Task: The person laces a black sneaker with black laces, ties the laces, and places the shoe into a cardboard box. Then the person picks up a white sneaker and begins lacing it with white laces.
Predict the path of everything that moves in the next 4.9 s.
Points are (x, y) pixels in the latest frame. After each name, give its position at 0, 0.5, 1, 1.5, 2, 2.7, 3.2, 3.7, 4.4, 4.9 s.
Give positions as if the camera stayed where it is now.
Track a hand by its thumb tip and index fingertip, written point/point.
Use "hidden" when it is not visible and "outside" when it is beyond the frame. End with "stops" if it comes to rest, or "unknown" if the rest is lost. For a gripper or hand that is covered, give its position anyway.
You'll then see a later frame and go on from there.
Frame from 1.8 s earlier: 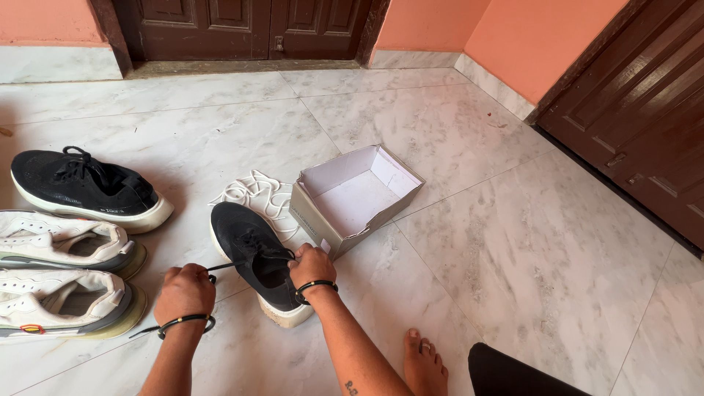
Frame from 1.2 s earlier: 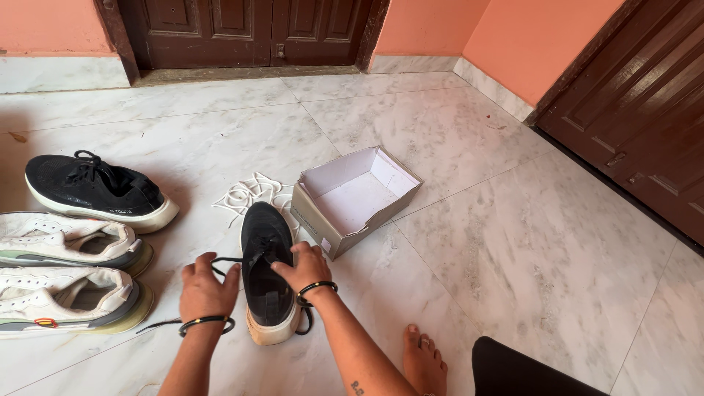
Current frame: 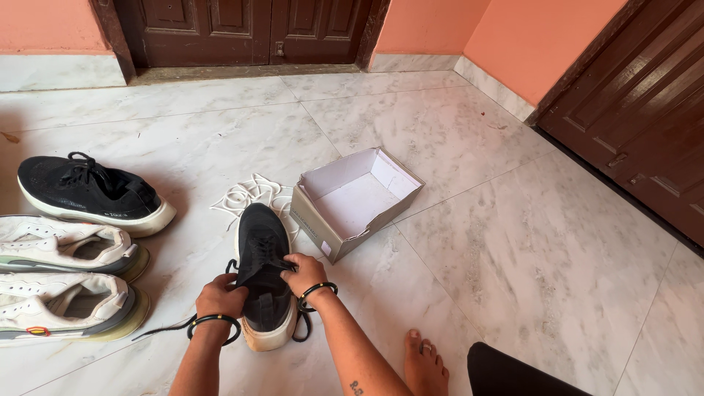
black sneaker with white sole: (265, 275) (263, 279) (262, 278) (263, 283) (263, 279) (255, 289) (237, 307) (235, 314) stops
left hand: (243, 289)/(235, 275) (243, 297)/(235, 273) (245, 261)/(241, 269) (255, 247)/(248, 247) (260, 244)/(263, 262) (247, 249)/(255, 265) (248, 248)/(251, 268) (218, 247)/(225, 260) (223, 264)/(234, 283) (234, 266)/(241, 284)
right hand: (284, 275)/(287, 258) (279, 279)/(286, 262) (289, 263)/(290, 267) (272, 206)/(265, 208) (243, 182)/(253, 176) (244, 228)/(231, 238) (256, 234)/(245, 257) (239, 291)/(235, 273) (244, 288)/(249, 278) (245, 282)/(242, 275)

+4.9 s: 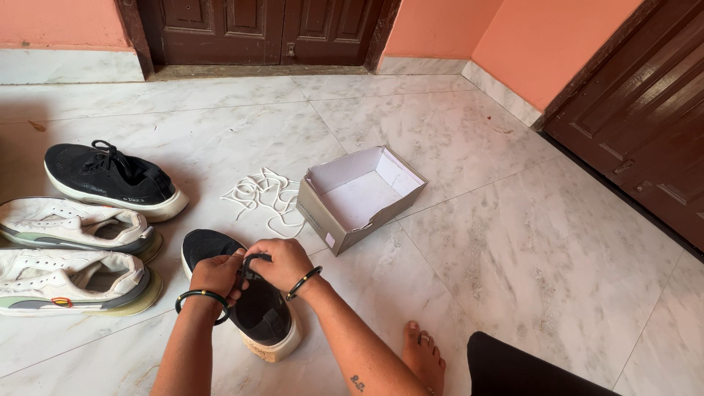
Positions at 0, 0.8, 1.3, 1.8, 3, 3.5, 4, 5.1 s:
left hand: (243, 248)/(248, 266) (263, 264)/(256, 262) (194, 227)/(193, 248) (131, 262)/(129, 274) (247, 285)/(236, 280) (244, 291)/(234, 277) (230, 284)/(229, 272) (210, 280)/(220, 278)
right hand: (252, 263)/(250, 257) (265, 246)/(266, 254) (271, 244)/(271, 249) (288, 240)/(291, 241) (267, 257)/(262, 251) (263, 269)/(266, 264) (275, 256)/(275, 258) (292, 262)/(293, 266)

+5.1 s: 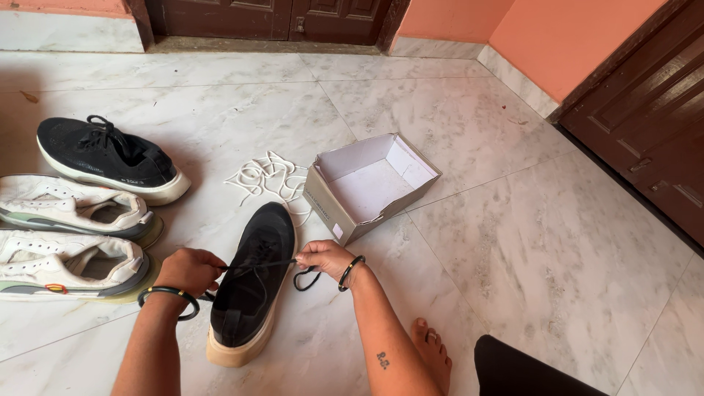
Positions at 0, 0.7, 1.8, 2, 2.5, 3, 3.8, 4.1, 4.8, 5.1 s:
black sneaker with white sole: (253, 282) (248, 284) (257, 297) stops
left hand: (213, 271)/(224, 269) (230, 242)/(237, 252) (253, 265)/(253, 256) (253, 266)/(254, 257) (251, 264)/(259, 258) (251, 253)/(256, 257) (253, 251)/(248, 257) (274, 272)/(252, 283) (255, 271)/(246, 281) (240, 285)/(228, 295)
right hand: (299, 255)/(299, 259) (283, 229)/(280, 242) (259, 263)/(264, 258) (261, 265)/(265, 249) (264, 258)/(266, 258) (260, 266)/(267, 259) (261, 258)/(269, 258) (264, 254)/(270, 257) (266, 249)/(271, 255) (276, 255)/(283, 260)

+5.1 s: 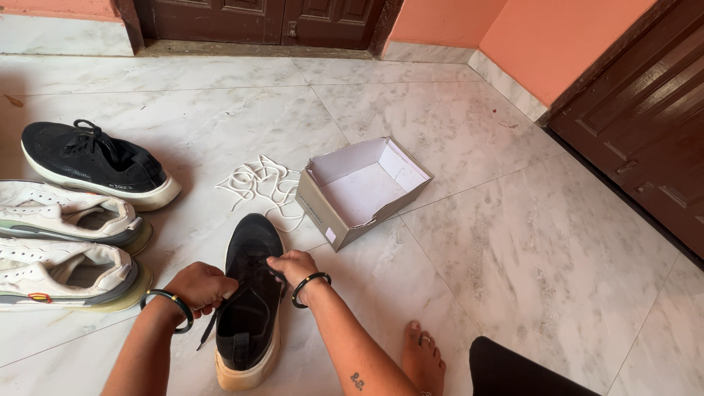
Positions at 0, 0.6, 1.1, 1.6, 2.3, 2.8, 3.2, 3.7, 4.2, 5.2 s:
left hand: (232, 289)/(220, 300) (228, 272)/(228, 264) (246, 276)/(227, 288) (237, 262)/(222, 284) (239, 267)/(218, 280) (230, 261)/(213, 271) (224, 261)/(214, 267) (211, 263)/(203, 252) (225, 267)/(213, 260) (215, 273)/(217, 274)
right hand: (268, 258)/(275, 263) (270, 249)/(275, 250) (267, 253)/(272, 261) (253, 269)/(275, 286) (295, 222)/(305, 259) (282, 243)/(293, 260) (305, 230)/(319, 258) (300, 231)/(314, 256) (308, 229)/(319, 258) (310, 234)/(318, 257)

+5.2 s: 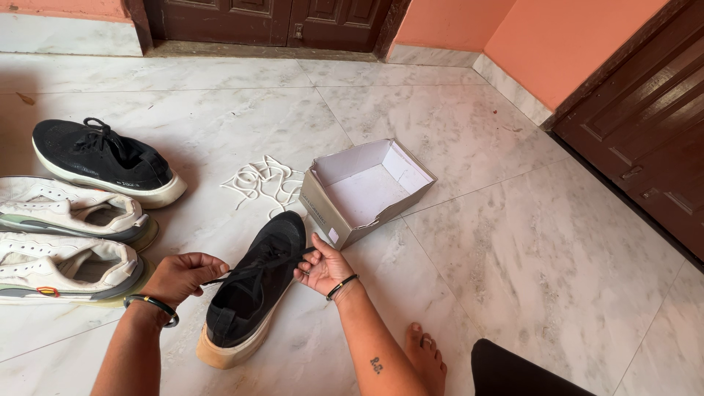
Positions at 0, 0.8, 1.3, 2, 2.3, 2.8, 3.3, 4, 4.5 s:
left hand: (223, 269)/(224, 270) (220, 230)/(221, 251) (224, 232)/(224, 247) (267, 247)/(260, 256) (280, 265)/(280, 258) (257, 233)/(255, 238) (249, 242)/(254, 243) (256, 241)/(254, 246) (277, 266)/(260, 281)
right hand: (316, 233)/(323, 255) (304, 215)/(305, 242) (292, 221)/(296, 239) (273, 231)/(266, 247) (272, 230)/(265, 245) (269, 231)/(260, 244) (258, 246)/(249, 238) (261, 259)/(266, 271) (270, 240)/(271, 247)

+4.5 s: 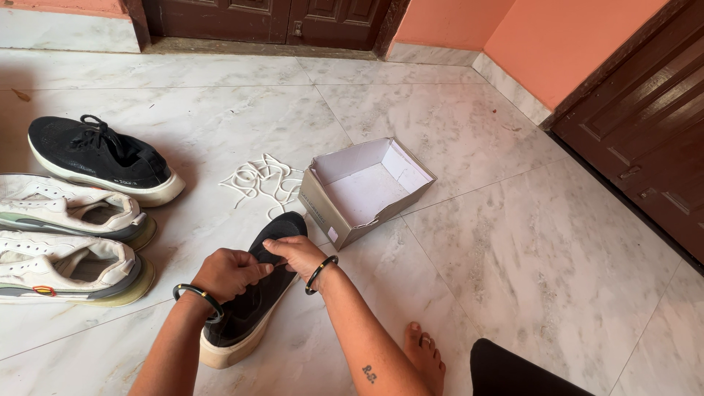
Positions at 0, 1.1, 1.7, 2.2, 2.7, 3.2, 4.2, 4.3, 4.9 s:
black sneaker with white sole: (255, 290) (253, 287) (265, 253) (262, 251) (265, 249) (265, 254) (265, 257) (263, 257) (271, 243)
black sneaker with white sole: (104, 161) (104, 161) (104, 161) (122, 153) (122, 159) (197, 198) (196, 247) (192, 247) (262, 132)
left hand: (274, 267)/(257, 282) (239, 286)/(222, 266) (236, 254)/(237, 244) (182, 186)/(161, 166) (176, 179)/(141, 166) (209, 224)/(187, 216) (230, 291)/(210, 276) (227, 288)/(211, 275) (256, 180)/(253, 163)
right hand: (267, 241)/(268, 247) (294, 236)/(299, 254) (260, 248)/(275, 237) (263, 256)/(281, 231) (272, 249)/(282, 232) (273, 253)/(286, 237) (242, 310)/(254, 286) (243, 312)/(251, 288) (305, 183)/(300, 184)

